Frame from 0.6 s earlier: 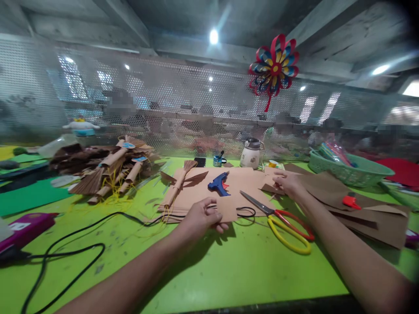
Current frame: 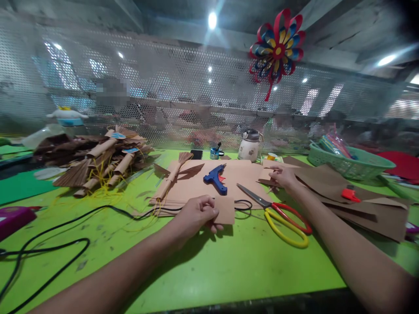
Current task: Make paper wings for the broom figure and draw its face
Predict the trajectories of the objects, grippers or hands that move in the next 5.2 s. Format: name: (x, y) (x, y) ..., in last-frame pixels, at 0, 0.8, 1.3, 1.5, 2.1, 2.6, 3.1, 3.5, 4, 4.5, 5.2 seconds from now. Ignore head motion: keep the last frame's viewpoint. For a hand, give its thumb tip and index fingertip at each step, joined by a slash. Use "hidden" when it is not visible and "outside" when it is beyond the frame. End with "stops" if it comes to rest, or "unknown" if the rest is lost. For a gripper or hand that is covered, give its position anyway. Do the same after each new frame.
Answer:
right hand: (267, 171)/(268, 169) (269, 171)/(270, 167) (252, 174)/(251, 178) (239, 190)/(242, 198) (232, 202)/(243, 215) (232, 201)/(242, 213) (232, 202)/(243, 214) (232, 202)/(242, 213) (233, 203)/(241, 215) (233, 202)/(241, 214) (234, 199)/(243, 212)

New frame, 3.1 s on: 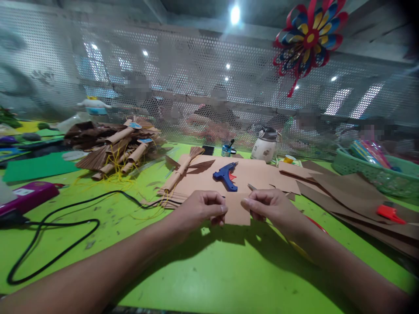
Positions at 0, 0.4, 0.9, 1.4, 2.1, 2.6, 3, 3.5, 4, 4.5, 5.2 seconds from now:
small brown paper piece: (237, 209) (237, 209) (238, 210) (237, 210) (238, 210) (237, 210) (238, 208) (238, 208) (235, 204) (242, 234) (240, 213)
left hand: (232, 209)/(228, 213) (232, 210)/(228, 215) (232, 212)/(229, 215) (236, 214)/(229, 218) (234, 213)/(229, 220) (231, 212)/(229, 217) (231, 208)/(233, 204) (239, 229)/(238, 186) (234, 198)/(247, 209) (240, 221)/(250, 237) (250, 226)/(249, 233)
right hand: (243, 202)/(254, 217) (243, 202)/(253, 216) (244, 203)/(252, 218) (244, 202)/(252, 217) (245, 199)/(254, 215) (245, 200)/(251, 215) (245, 199)/(252, 215) (248, 199)/(253, 215) (246, 194)/(248, 211) (255, 234)/(239, 227) (240, 222)/(242, 222)

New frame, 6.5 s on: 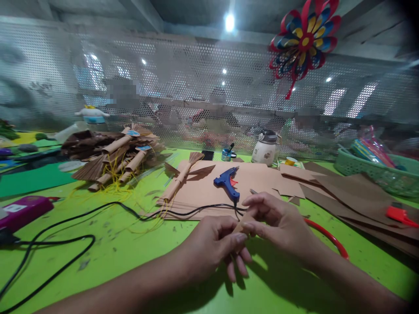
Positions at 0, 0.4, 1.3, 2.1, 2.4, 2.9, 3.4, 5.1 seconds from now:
small brown paper piece: (241, 227) (239, 230) (240, 227) (244, 220) (243, 220) (241, 220) (235, 210) (191, 167)
left hand: (255, 233)/(249, 248) (255, 241)/(246, 247) (249, 233)/(249, 250) (250, 230)/(249, 253) (252, 232)/(247, 248) (249, 233)/(243, 242) (235, 208)/(233, 214) (198, 167)/(202, 162)
right hand: (245, 224)/(243, 208) (245, 226)/(242, 212) (243, 222)/(246, 232) (243, 227)/(247, 234) (239, 224)/(245, 232) (252, 207)/(257, 222) (244, 217)/(251, 225) unknown

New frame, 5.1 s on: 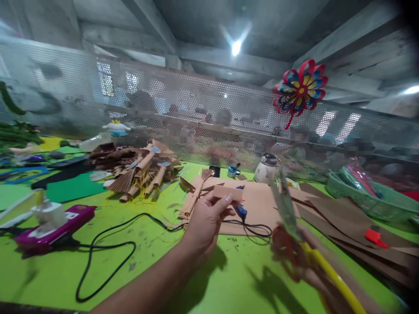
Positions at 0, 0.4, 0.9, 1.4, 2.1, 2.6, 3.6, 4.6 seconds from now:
small brown paper piece: (228, 194) (219, 191) (223, 195) stops
left hand: (234, 195)/(234, 191) (226, 192)/(227, 186) (229, 195)/(229, 187) (230, 197)/(230, 189) (229, 198)/(230, 192) (229, 197)/(231, 193) stops

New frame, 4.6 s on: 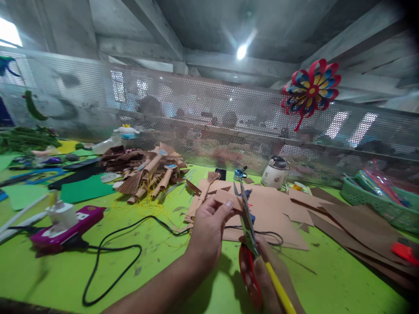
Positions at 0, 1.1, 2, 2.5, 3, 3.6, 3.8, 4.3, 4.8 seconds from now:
scissors with red and yellow handles: (251, 245) (252, 252) (255, 254) (258, 255) (269, 263) (270, 265) (270, 266) (269, 264) (270, 268)
small brown paper piece: (228, 200) (228, 200) (234, 207) (237, 209) (246, 221) (246, 223) stops
left hand: (234, 200)/(239, 199) (233, 199)/(236, 199) (239, 207)/(233, 219) (241, 208)/(234, 216) (251, 220)/(239, 226) (253, 221)/(248, 226) (253, 220)/(248, 226) (253, 221)/(247, 228) (252, 222)/(244, 230)
right hand: (252, 257)/(240, 243) (255, 271)/(241, 251) (257, 272)/(245, 253) (258, 265)/(244, 254) (275, 275)/(250, 260) (283, 277)/(252, 262) (282, 280)/(252, 262) (273, 278)/(253, 263) (275, 283)/(254, 267)

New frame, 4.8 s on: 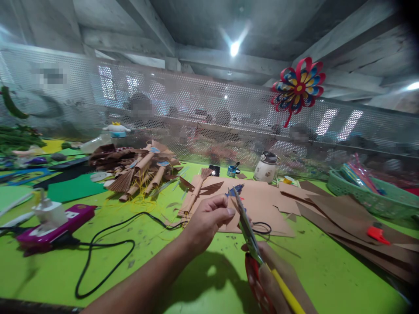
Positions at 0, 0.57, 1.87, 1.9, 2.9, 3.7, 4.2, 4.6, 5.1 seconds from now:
scissors with red and yellow handles: (255, 251) (259, 258) (271, 268) (271, 268) hidden (301, 234) (305, 239) stops
small brown paper piece: (232, 215) (232, 219) (232, 227) (232, 227) (238, 239) (241, 222) (246, 226) (239, 212) (240, 216)
left hand: (238, 211)/(230, 218) (239, 215)/(232, 220) (237, 228)/(231, 233) (237, 229)/(231, 233) (247, 243)/(236, 244) (246, 225)/(246, 205) (251, 226)/(249, 213) (245, 215)/(242, 205) (243, 217)/(242, 206)
right hand: (258, 263)/(241, 253) (261, 272)/(248, 265) (276, 293)/(258, 272) (276, 293)/(258, 272) unknown

